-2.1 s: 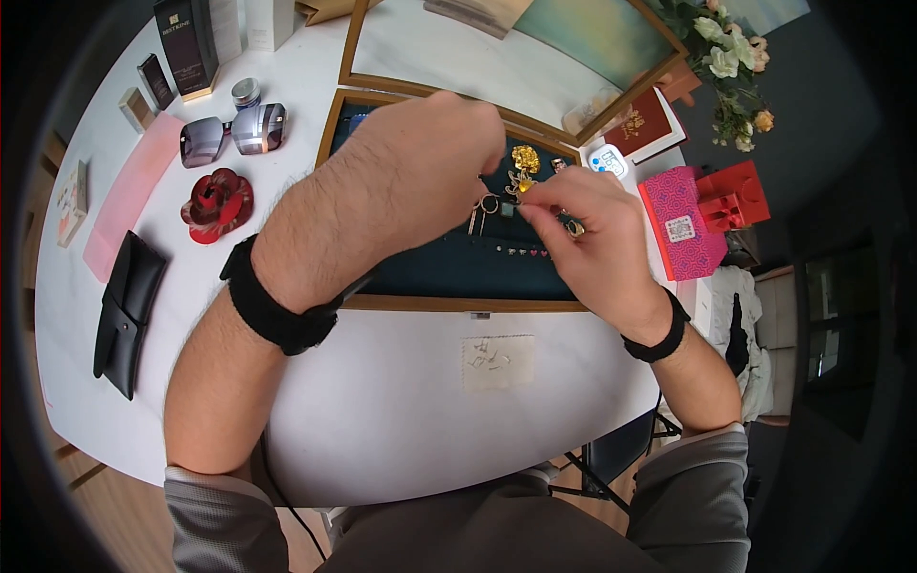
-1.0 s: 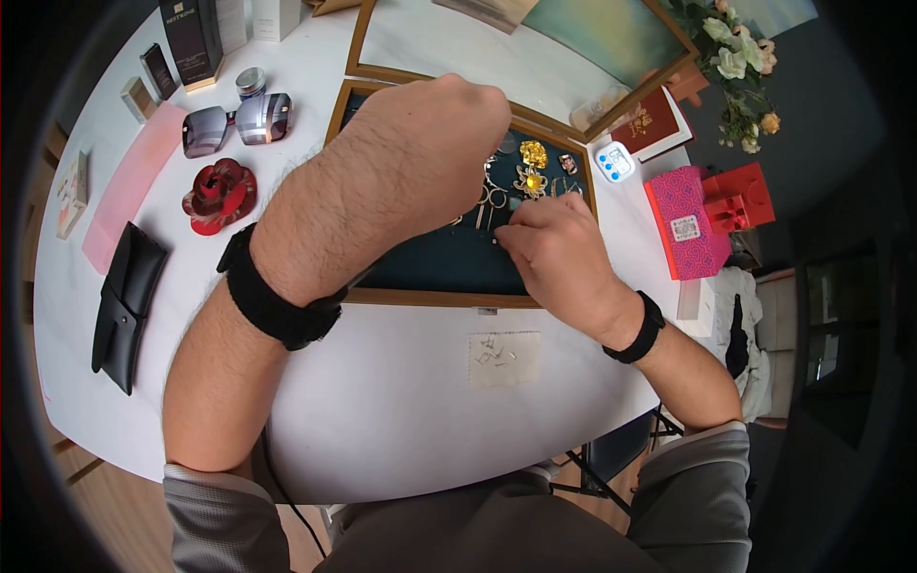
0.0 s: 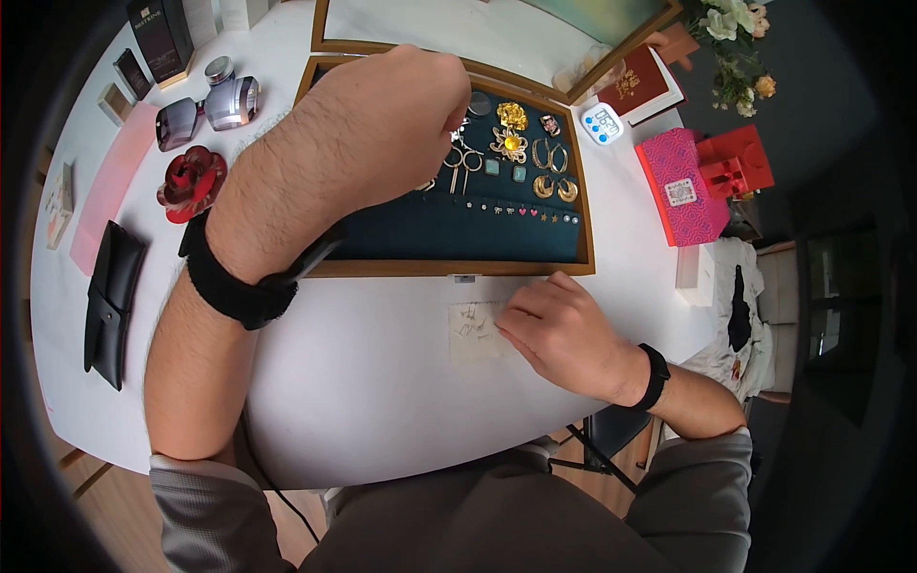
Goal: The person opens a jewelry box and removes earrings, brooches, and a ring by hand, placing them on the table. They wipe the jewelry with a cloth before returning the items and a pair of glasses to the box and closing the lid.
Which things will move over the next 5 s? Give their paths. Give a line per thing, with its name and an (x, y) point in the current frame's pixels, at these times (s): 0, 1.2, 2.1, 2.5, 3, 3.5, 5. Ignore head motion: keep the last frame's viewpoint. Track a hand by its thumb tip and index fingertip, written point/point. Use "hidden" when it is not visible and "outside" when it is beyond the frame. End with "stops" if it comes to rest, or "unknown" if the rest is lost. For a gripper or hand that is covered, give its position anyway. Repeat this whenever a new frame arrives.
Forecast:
small silver stud earring: hidden hidden hidden (455, 335) (483, 322) (533, 250) (464, 192)
left hand: (425, 121)/(429, 118) (431, 127)/(432, 119) (430, 132)/(432, 125) (431, 132)/(432, 126) (443, 146)/(449, 137) (509, 242)/(497, 237) (425, 92)/(413, 114)
right hand: (513, 332)/(514, 325) (493, 327)/(488, 320) (492, 340)/(494, 331) (486, 338)/(492, 337) (512, 333)/(505, 330) (551, 263)/(542, 255) (479, 193)/(479, 194)

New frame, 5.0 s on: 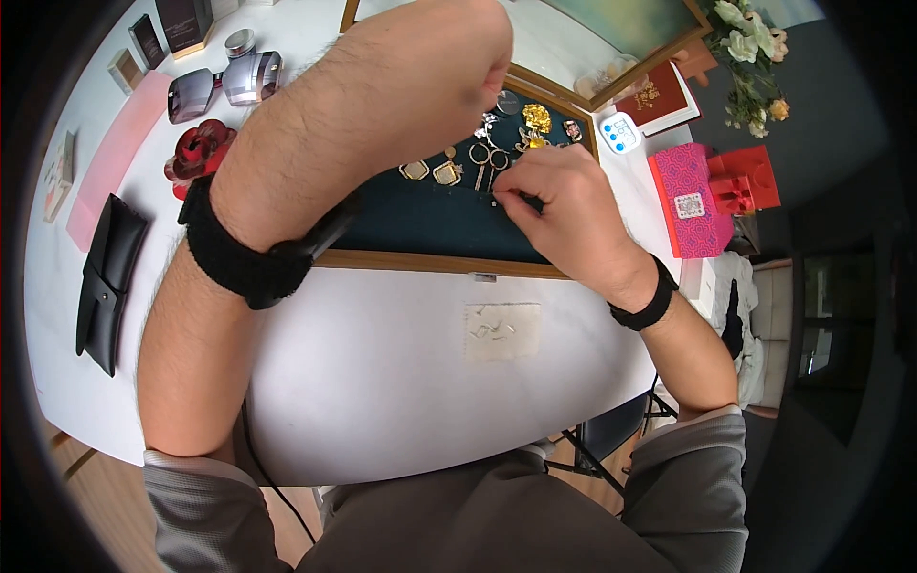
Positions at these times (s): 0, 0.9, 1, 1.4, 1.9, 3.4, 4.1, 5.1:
small silver stud earring: hidden hidden (540, 130) (557, 135) (495, 166) (476, 200) stops
left hand: (473, 86)/(457, 106) (497, 114)/(483, 107) (511, 125)/(498, 119) (542, 136)/(525, 128) (458, 106)/(454, 96) (515, 301)/(532, 290) (483, 347)/(489, 332) (476, 343)/(485, 337)
right hand: (507, 192)/(508, 193) (543, 156)/(546, 143) (546, 151)/(555, 134) (563, 143)/(568, 132) (510, 163)/(512, 162) (631, 219)/(647, 216) (627, 241)/(638, 258) (623, 243)/(634, 261)

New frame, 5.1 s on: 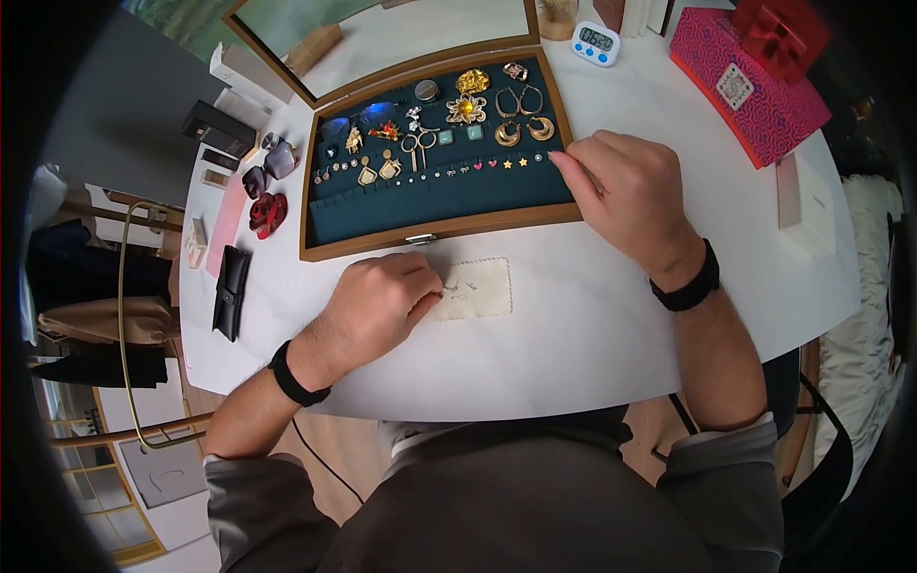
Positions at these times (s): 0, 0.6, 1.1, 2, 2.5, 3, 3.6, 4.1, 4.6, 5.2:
small cream polishing cloth: (470, 289) (470, 289) (470, 289) (487, 289) (507, 300) (488, 297) stops
left hand: (427, 301)/(426, 294) (440, 297)/(440, 291) (441, 298)/(439, 290) (444, 299)/(439, 290) (442, 309)/(440, 307) (467, 245)/(459, 238) (500, 219)/(497, 209) (514, 231)/(509, 220) (514, 239)/(504, 225) (438, 254)/(453, 237)
right hand: (555, 159)/(590, 175) (555, 159)/(587, 175) (558, 160)/(581, 169) (552, 163)/(584, 180) (562, 159)/(579, 170) (542, 195)/(544, 181) (530, 220)/(526, 199) (535, 220)/(525, 201) (525, 228)/(530, 221) (548, 207)/(553, 213)

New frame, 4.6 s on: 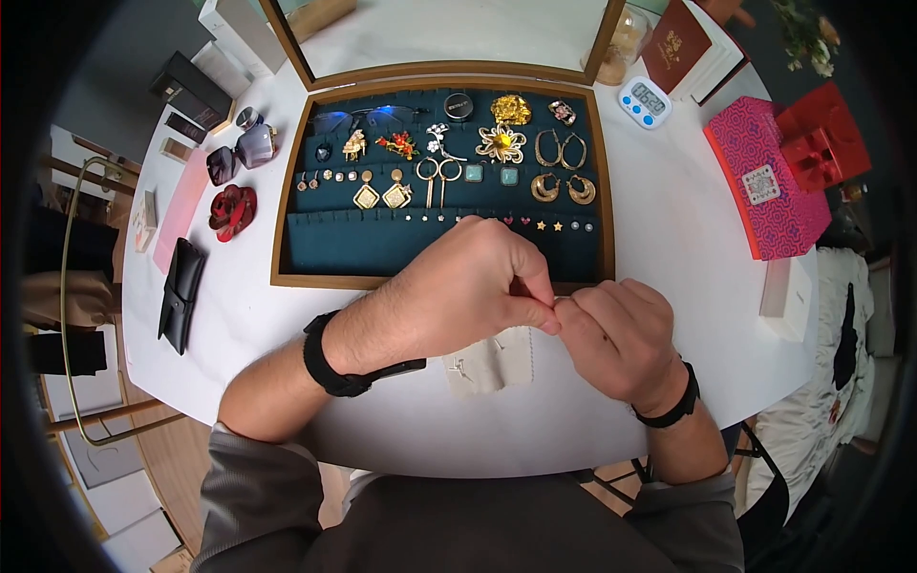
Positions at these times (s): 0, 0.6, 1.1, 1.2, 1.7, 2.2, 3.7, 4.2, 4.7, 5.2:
left hand: (550, 324)/(539, 305) (460, 326)/(483, 311) (404, 382)/(447, 360) (402, 380)/(444, 358) (389, 365)/(433, 347) (537, 332)/(547, 305) (520, 327)/(515, 321) (458, 365)/(456, 357) (444, 348)/(448, 341) (475, 349)/(485, 343)
right hand: (561, 312)/(572, 309) (586, 292)/(594, 303) (582, 294)/(596, 314) (582, 295)/(594, 313) (577, 297)/(592, 315) (574, 311)/(591, 330) (566, 322)/(571, 320) (578, 311)/(584, 313) (572, 301)/(576, 299) (573, 297)/(575, 292)

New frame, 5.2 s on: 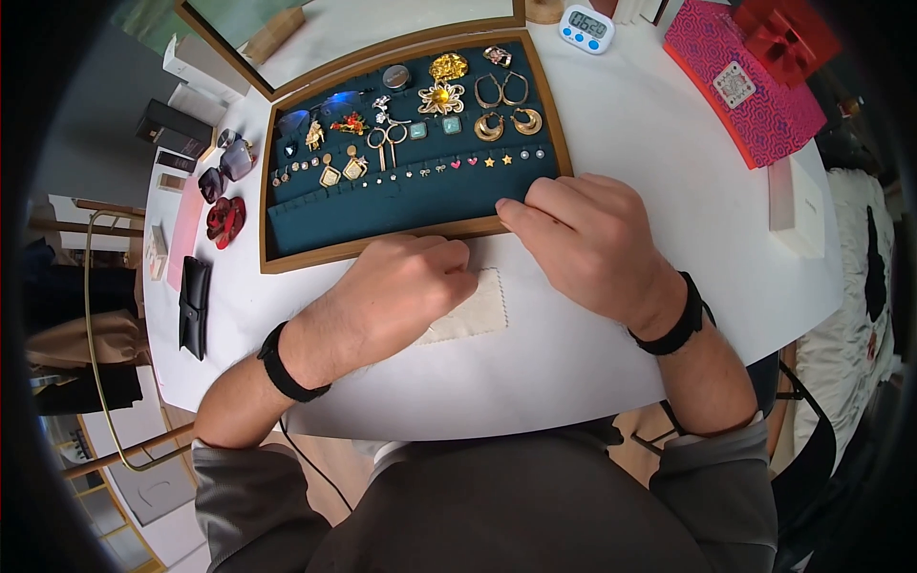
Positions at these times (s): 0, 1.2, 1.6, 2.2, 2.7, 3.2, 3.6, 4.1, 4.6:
tiny stud earring: hidden hidden hidden (428, 178) (286, 122) (323, 130) (317, 144) (324, 162) (292, 141)
left hand: (443, 296)/(451, 288) (454, 303)/(445, 295) (455, 302)/(447, 295) (411, 203)/(407, 195) (277, 127)/(279, 115) (311, 139)/(311, 118) (317, 148)/(309, 139) (329, 171)/(328, 155) (302, 147)/(328, 150)
right hand: (524, 222)/(521, 213) (531, 228)/(538, 230) (522, 219)/(522, 216) (517, 206)/(525, 199) (295, 142)/(297, 126) (335, 145)/(342, 133) (330, 153)/(337, 147) (339, 185)/(343, 184) (295, 144)/(292, 135)

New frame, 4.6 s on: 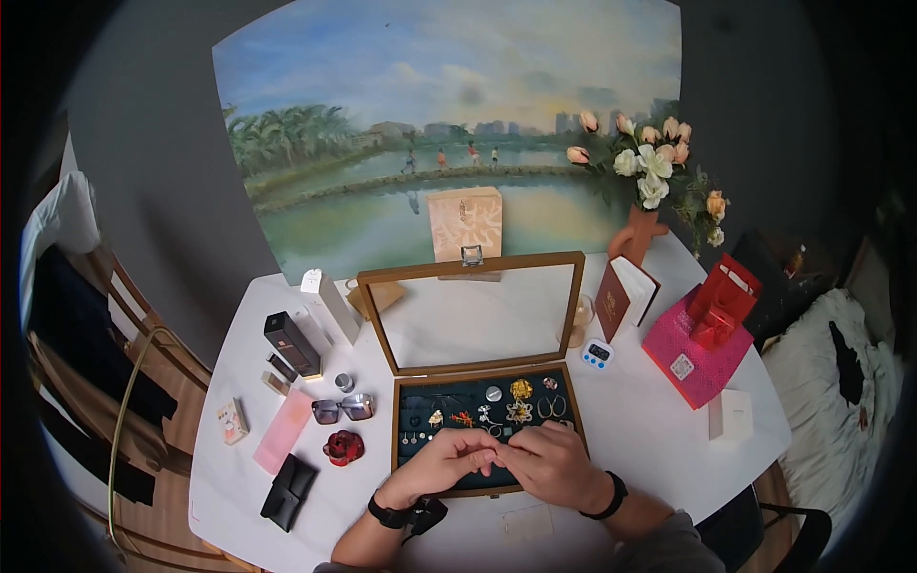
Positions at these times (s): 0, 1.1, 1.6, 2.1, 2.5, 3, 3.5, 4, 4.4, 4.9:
tiny stud earring: (496, 454) (490, 440) (496, 445) (487, 436) (494, 437) (496, 440) (465, 422) (464, 425) (467, 428) (471, 430)
left hand: (495, 455)/(503, 457) (485, 443)/(484, 441) (493, 447)/(490, 444) (484, 438)/(480, 439) (489, 440)/(486, 438) (491, 443)/(488, 441) (461, 424)/(458, 425) (460, 427)/(454, 429) (463, 430)/(458, 432) (467, 432)/(462, 434)
right hand: (508, 460)/(510, 458) (507, 446)/(502, 432) (504, 449)/(503, 441) (512, 441)/(511, 436) (506, 445)/(505, 435) (511, 443)/(509, 440) (603, 375)/(598, 372) (639, 378)/(629, 374) (646, 371)/(643, 371) (645, 372)/(646, 371)

